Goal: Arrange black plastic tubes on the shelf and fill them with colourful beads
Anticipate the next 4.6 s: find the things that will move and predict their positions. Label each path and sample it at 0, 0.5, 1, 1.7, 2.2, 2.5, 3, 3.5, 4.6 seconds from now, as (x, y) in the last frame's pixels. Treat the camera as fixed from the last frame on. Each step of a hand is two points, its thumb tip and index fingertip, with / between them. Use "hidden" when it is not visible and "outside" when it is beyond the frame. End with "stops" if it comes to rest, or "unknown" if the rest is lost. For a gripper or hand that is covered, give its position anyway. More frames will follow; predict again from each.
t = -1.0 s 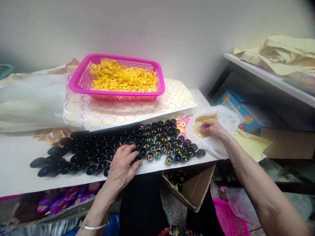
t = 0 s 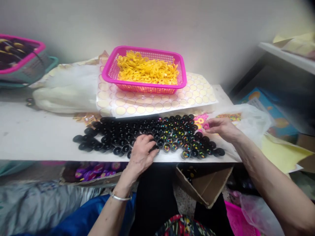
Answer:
small pink scoop: (206, 126) (210, 124) (213, 123) (215, 123) (169, 132) (163, 128) (192, 117) (213, 121) (161, 130)
left hand: (157, 149)/(157, 146) (160, 151)/(160, 146) (155, 153)/(156, 147) (154, 157)/(155, 151) (156, 158)/(156, 152) (156, 158)/(155, 152) (155, 157)/(155, 152) (155, 154)/(155, 149) (155, 157)/(155, 151)
right hand: (205, 132)/(204, 128) (165, 145)/(164, 146) (212, 125)/(210, 127) (214, 125)/(215, 125) (171, 134)/(168, 134) (168, 130)/(166, 131) (194, 120)/(190, 116) (210, 123)/(213, 124) (162, 132)/(161, 134)

